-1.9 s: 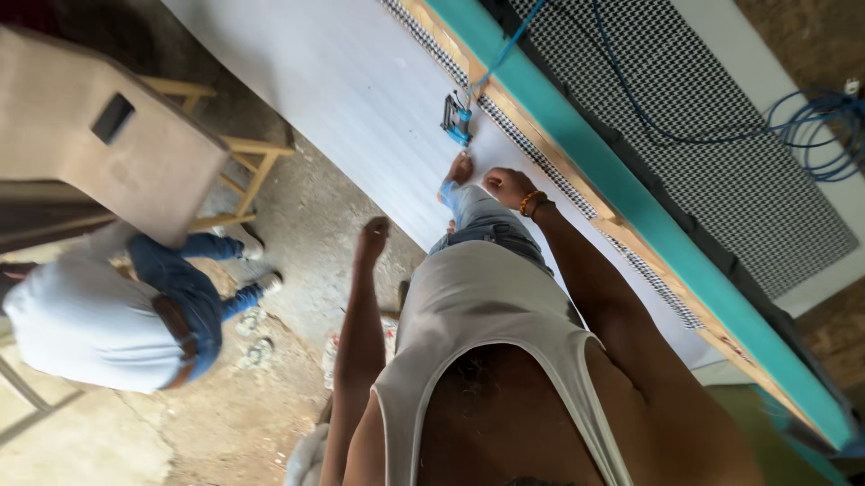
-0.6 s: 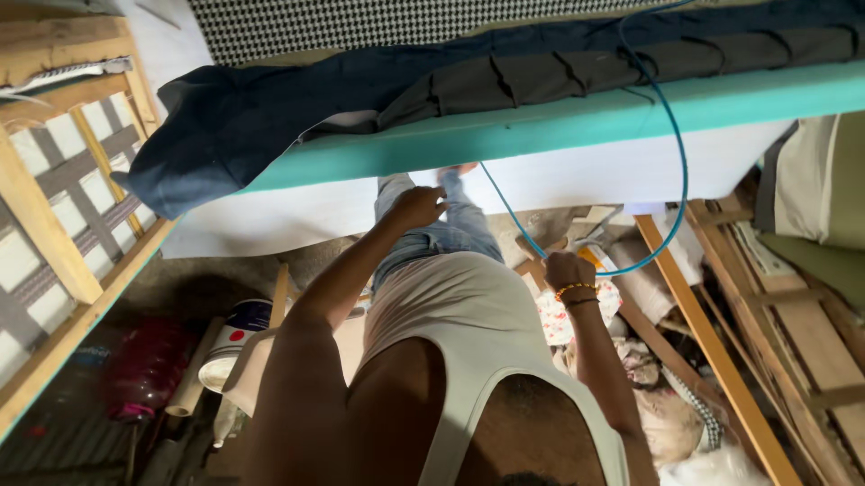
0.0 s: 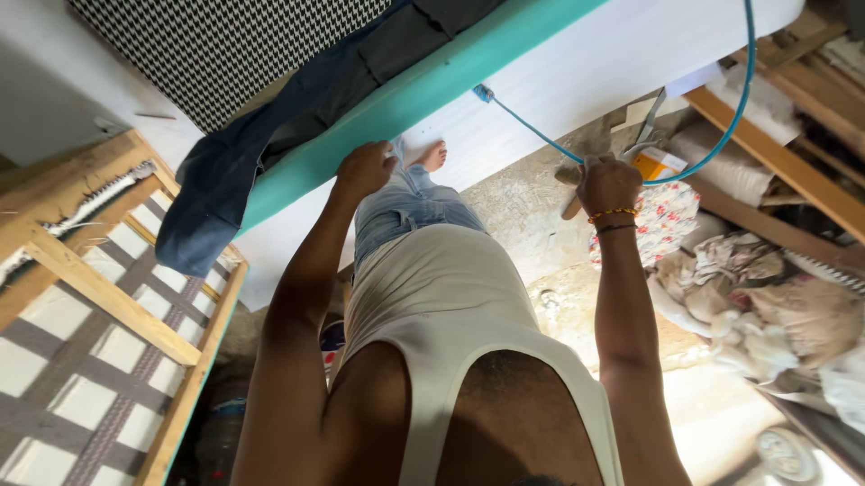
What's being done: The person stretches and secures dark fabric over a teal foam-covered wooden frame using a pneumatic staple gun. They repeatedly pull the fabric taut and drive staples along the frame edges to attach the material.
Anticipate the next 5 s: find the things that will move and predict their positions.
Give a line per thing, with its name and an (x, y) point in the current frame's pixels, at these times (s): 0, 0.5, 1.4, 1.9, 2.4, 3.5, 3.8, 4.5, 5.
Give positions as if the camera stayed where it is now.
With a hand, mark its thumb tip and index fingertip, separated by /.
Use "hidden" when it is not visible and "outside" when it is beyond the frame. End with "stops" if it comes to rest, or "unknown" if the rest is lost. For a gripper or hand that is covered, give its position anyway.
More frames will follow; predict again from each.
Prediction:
blue pneumatic staple gun: (480, 92) (505, 78) (503, 109) (497, 99) stops
blue air hose: (723, 138) (710, 193) (644, 185) (627, 142) outside stops
dark navy tufted fabric: (324, 92) (324, 92) (324, 92) (406, 43) (407, 4) (376, 39) (372, 43) (381, 38) (388, 42)
left hand: (399, 157)/(392, 148) (410, 184)/(402, 172) (397, 206)/(388, 195) (370, 48)/(360, 48) (387, 35)/(377, 39) (387, 149)/(387, 139) (394, 147)/(386, 138) (387, 97)/(381, 63) (374, 93)/(355, 65)
right hand: (582, 168)/(590, 172) (566, 210)/(572, 213) (528, 217)/(528, 214) (532, 226)/(538, 211) (481, 127)/(486, 133) (492, 70)/(489, 66) (501, 111)/(499, 102) (407, 108)/(410, 98) (387, 119)/(390, 111)

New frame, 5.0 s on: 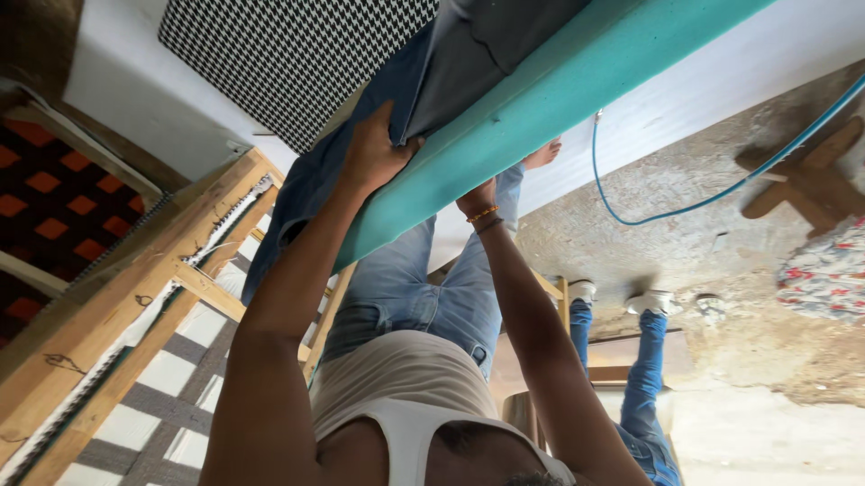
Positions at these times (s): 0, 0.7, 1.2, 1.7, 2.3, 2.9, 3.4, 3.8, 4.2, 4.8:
dark navy tufted fabric: (426, 74) (402, 72) (392, 85) (402, 118) (367, 100) (332, 130) (438, 144) (400, 136) (415, 134) (414, 119)
left hand: (418, 140)/(394, 107) (392, 144)/(384, 123) (384, 147)/(376, 129) (429, 179)/(414, 151) (503, 236)/(506, 217) (502, 241)/(504, 231) (548, 261)/(550, 267) (541, 272)/(536, 272) (506, 248)/(501, 248) (486, 224)/(477, 231)
right hand: (443, 160)/(447, 148) (439, 176)/(434, 170) (490, 238)/(487, 245) (474, 260)/(473, 267) (455, 236)/(451, 236) (401, 162)/(411, 144) (444, 214)/(442, 208) (457, 147)/(459, 129) (486, 138)/(455, 119) (484, 130)/(449, 114)

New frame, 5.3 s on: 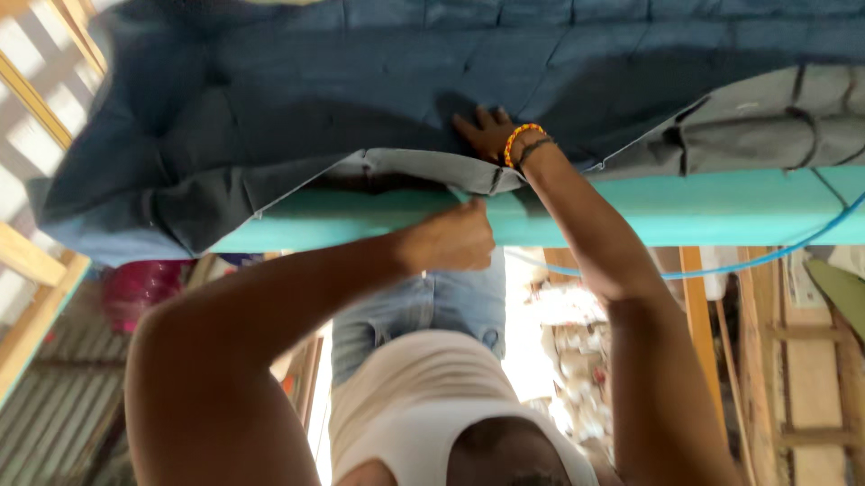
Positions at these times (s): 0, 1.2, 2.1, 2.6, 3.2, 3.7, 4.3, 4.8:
blue pneumatic staple gun: hidden hidden hidden hidden hidden (517, 110) (455, 194) (462, 229)
blue air hose: (743, 266) (743, 266) (743, 266) (743, 266) (743, 266) (743, 266) (635, 293) (613, 223)
dark navy tufted fabric: (432, 101) (431, 152) (401, 97) (404, 124) (532, 112) (503, 156) (456, 226) (460, 240)
left hand: (465, 249)/(453, 251) (476, 241)/(461, 227) (493, 238)/(475, 237) (495, 232)/(473, 235) (417, 192)/(364, 208) (369, 184)/(300, 207) (394, 144)/(357, 170) (398, 142)/(358, 160)
right hand: (474, 151)/(446, 110) (501, 274)/(496, 265) (497, 140)/(508, 91) (546, 139)/(581, 97) (540, 144)/(544, 141) (533, 100)/(548, 93) (443, 207)/(465, 182) (452, 231)/(470, 216)

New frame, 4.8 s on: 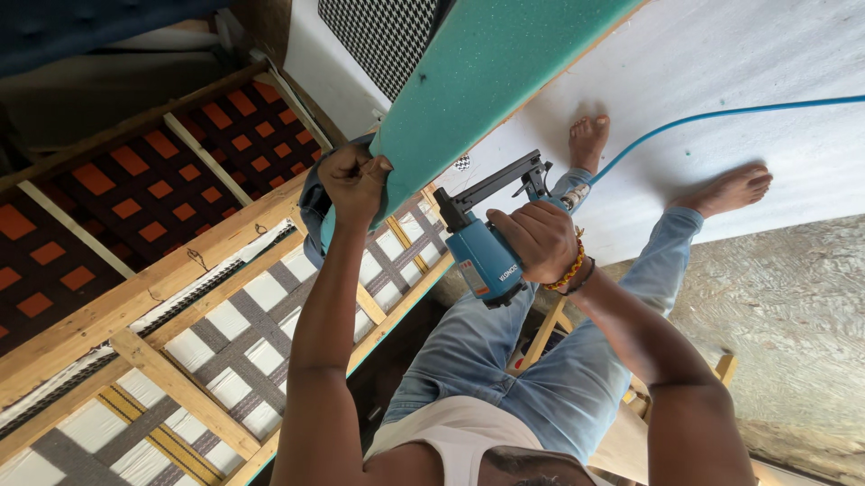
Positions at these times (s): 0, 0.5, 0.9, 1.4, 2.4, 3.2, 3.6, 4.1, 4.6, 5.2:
blue pneumatic staple gun: (500, 232) (494, 227) (534, 247) (502, 234) (501, 229) (509, 229) (508, 226) (720, 145) (847, 90) outside
blue air hose: (716, 115) (788, 156) outside (650, 171) (707, 139) (741, 134) (732, 132) hidden hidden hidden
left hand: (389, 154)/(367, 179) (388, 154)/(366, 174) (393, 220)/(371, 238) (481, 162)/(492, 166) (485, 156)/(496, 159) (502, 150)/(508, 160) (474, 136)/(484, 141) (506, 215)/(514, 209) (459, 168)/(395, 84) (456, 167)/(400, 84)
right hand: (496, 238)/(490, 210) (490, 229)/(482, 202) (524, 246)/(519, 213) (506, 244)/(500, 210) (500, 234)/(499, 208) (503, 234)/(501, 204) (508, 226)/(509, 206) (695, 165)/(697, 143) (850, 99)/outside (625, 82)/(641, 47)

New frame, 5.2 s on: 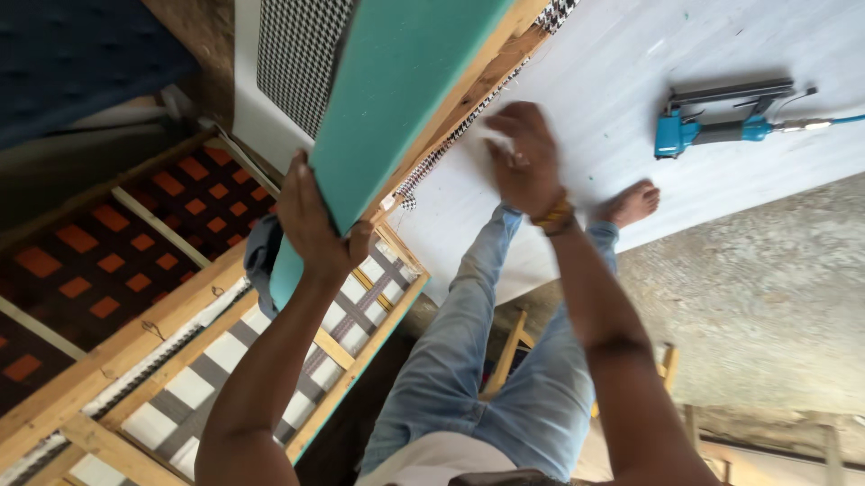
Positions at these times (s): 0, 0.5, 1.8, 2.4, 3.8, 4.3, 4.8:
dark navy tufted fabric: (261, 257) (384, 56) (309, 91) (376, 95) (361, 100) (373, 112) (300, 89)
left hand: (361, 224)/(303, 166) (389, 225)/(337, 155) (397, 236)/(379, 218) (417, 155)/(442, 116) (419, 169)/(438, 131) (475, 251)/(466, 136) (410, 312)/(358, 228)
right hand: (495, 140)/(496, 115) (491, 164)/(490, 159) (747, 287)/(696, 310) (654, 194)/(639, 215) (613, 252)/(599, 256) (414, 346)/(410, 375) (295, 298)/(314, 330)

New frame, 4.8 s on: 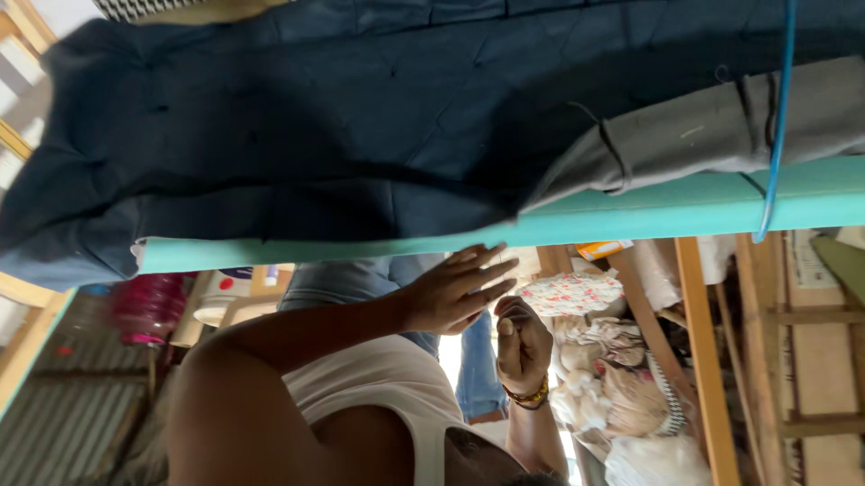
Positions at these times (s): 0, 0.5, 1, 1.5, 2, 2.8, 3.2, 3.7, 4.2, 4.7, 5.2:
dark navy tufted fabric: (432, 128) (432, 128) (439, 135) (434, 113) (434, 96) (415, 137) (418, 112) (412, 115) (409, 120) (420, 113) (424, 119)
left hand: (488, 302)/(514, 276) (516, 262)/(518, 264) (526, 294)/(525, 293) (530, 291)/(530, 290) (536, 276)/(543, 271) (490, 272)/(486, 264) (480, 256)/(470, 253) (493, 245)/(482, 249) (487, 251)/(473, 259) (496, 248)/(481, 254) (499, 245)/(486, 249)
right hand: (509, 318)/(505, 328) (529, 210)/(540, 208) (509, 248)/(513, 243) (511, 162)/(501, 142) (487, 163)/(482, 122) (484, 157)/(468, 130) (475, 143)/(466, 121) (485, 155)/(471, 128) (485, 171)/(475, 131) (497, 158)/(478, 121) (501, 145)/(484, 111)

